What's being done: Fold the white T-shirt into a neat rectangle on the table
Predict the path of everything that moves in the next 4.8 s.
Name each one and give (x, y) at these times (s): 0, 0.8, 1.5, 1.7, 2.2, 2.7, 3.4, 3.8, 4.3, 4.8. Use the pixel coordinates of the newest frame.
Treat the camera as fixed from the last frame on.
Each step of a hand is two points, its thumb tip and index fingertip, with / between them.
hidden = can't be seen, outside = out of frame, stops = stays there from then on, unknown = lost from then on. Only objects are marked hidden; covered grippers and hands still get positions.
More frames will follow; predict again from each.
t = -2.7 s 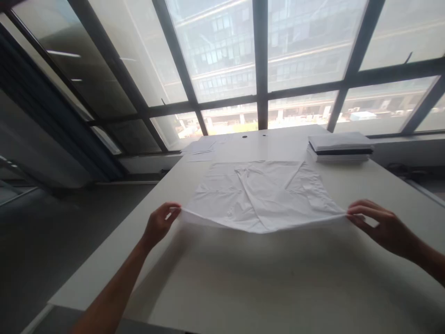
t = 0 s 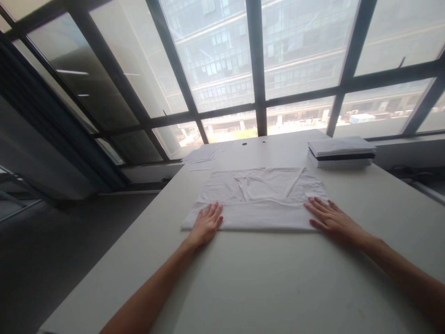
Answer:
left hand: (222, 217)/(222, 205) (262, 209)/(266, 199) (282, 219)/(284, 205) unknown
right hand: (310, 222)/(303, 205) (297, 226)/(287, 210) (313, 217)/(306, 199) (327, 207)/(324, 194) (298, 227)/(288, 212) stops

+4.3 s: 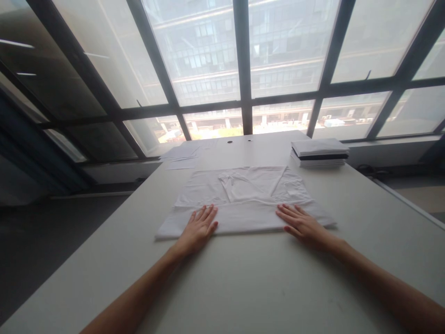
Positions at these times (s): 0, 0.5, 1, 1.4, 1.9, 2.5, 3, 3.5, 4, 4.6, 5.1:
white T-shirt: (243, 201) (244, 201) (244, 201) (244, 201) (244, 201) (244, 201) (244, 201) (244, 201) (249, 215) (249, 217) (249, 219)
left hand: (217, 222)/(217, 209) (212, 219)/(213, 206) (201, 211)/(201, 199) (223, 229)/(227, 214) unknown

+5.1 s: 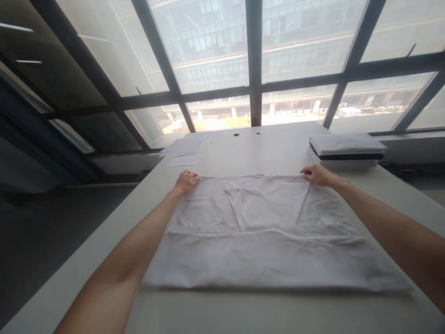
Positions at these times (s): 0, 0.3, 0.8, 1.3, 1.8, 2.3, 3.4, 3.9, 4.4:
white T-shirt: (259, 230) (261, 232) (264, 265) stops
left hand: (198, 179)/(198, 177) (192, 175)/(192, 174) (178, 192)/(177, 192) (178, 221)/(181, 220) (211, 201)/(220, 192) (257, 205)/(258, 192) (280, 214)/(275, 199) (289, 223)/(285, 208) (288, 221)/(285, 208)
right hand: (305, 176)/(300, 175) (309, 172)/(306, 173) (325, 184)/(322, 185) (327, 210)/(324, 212) (299, 192)/(290, 186) (258, 202)/(255, 191) (293, 195)/(294, 185) (317, 192)/(317, 184) (306, 202)/(303, 191)

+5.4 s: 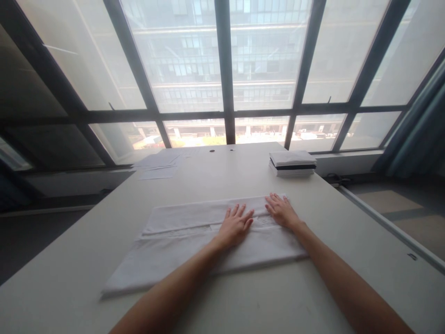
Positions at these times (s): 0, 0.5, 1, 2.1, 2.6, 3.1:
white T-shirt: (217, 235) (217, 235) hidden (222, 238) stops
right hand: (266, 205)/(266, 198) (273, 196)/(271, 192) unknown

